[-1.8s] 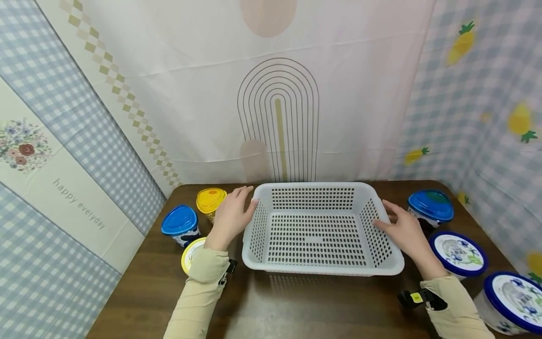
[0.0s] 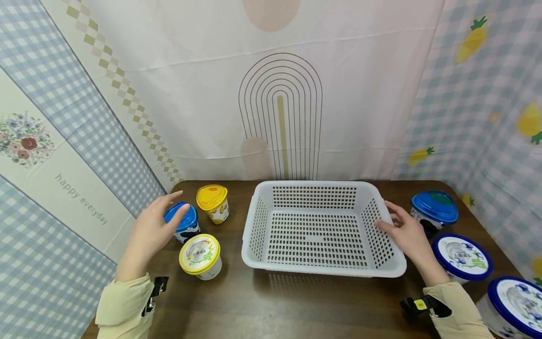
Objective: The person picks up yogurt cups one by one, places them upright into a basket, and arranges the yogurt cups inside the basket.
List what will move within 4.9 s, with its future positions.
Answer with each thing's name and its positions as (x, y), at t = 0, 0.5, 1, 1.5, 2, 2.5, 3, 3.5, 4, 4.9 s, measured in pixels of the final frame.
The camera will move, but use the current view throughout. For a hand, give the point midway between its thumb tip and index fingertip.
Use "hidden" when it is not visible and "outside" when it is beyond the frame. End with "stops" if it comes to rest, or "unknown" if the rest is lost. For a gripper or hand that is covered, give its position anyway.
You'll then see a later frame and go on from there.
round yogurt cup with yellow-rimmed white lid: (201, 257) (201, 257) (201, 257) (201, 257) (201, 257) (201, 257) (201, 256) (202, 255) (202, 256) (209, 248)
left hand: (188, 200) (199, 220) (202, 225) (204, 230) (205, 236) (207, 245) (203, 250) (202, 249) (202, 250) (207, 242)

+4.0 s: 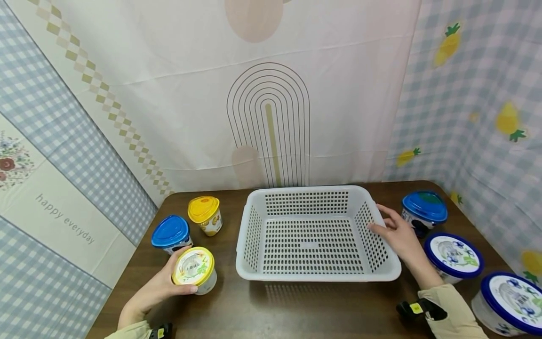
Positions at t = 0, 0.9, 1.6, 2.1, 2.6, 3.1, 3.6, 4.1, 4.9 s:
round yogurt cup with yellow-rimmed white lid: (195, 270) (202, 262) (202, 250) (200, 244) (203, 234) (208, 226) (220, 213) (234, 206) (245, 202)
left hand: (195, 264) (201, 254) (201, 244) (199, 237) (201, 229) (206, 221) (219, 208) (234, 202) (246, 197)

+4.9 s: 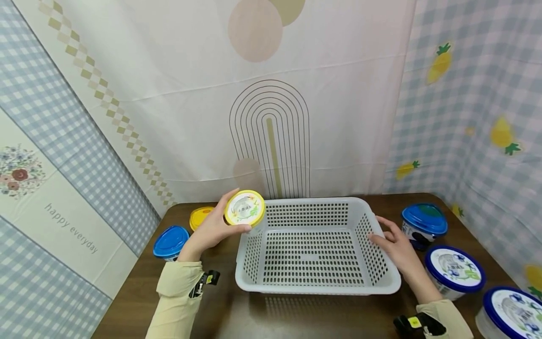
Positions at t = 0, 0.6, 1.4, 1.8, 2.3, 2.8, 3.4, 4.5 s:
round yogurt cup with yellow-rimmed white lid: (246, 212) (256, 204) (282, 205) (295, 206) (309, 207) (323, 206) (332, 208) (339, 210)
left hand: (247, 207) (258, 199) (284, 200) (297, 201) (311, 202) (325, 202) (336, 203) (343, 205)

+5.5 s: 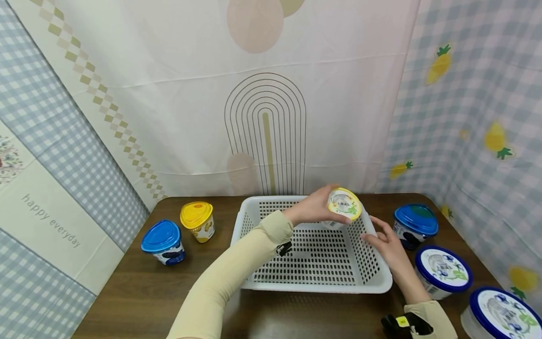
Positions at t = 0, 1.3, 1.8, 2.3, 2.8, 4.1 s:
round yogurt cup with yellow-rimmed white lid: (343, 208) (344, 216) (343, 220) (341, 223) stops
left hand: (346, 201) (347, 207) (345, 211) (345, 214) (344, 215) (342, 200)

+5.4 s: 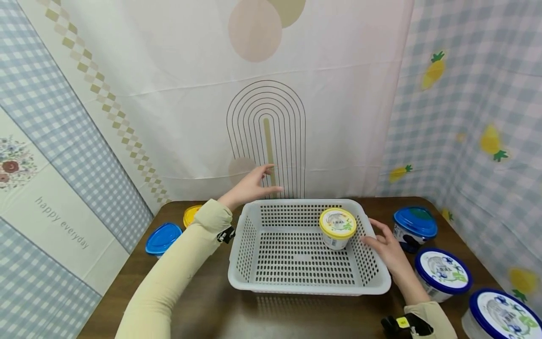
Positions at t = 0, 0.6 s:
left hand: (279, 176) (253, 166)

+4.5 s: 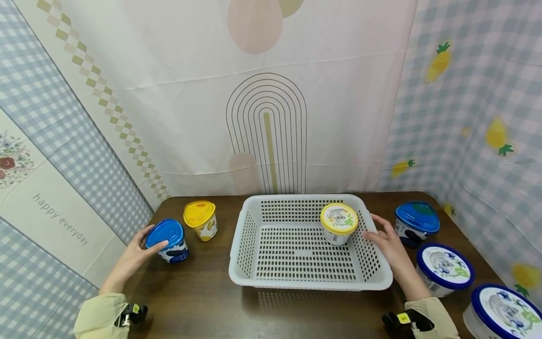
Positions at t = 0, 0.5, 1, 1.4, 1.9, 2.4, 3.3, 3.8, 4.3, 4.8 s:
yogurt cup with blue triangular lid: (168, 241) (168, 240) (168, 240) (167, 240) (166, 241) (147, 234) (128, 224) (126, 220) (136, 212) (141, 204)

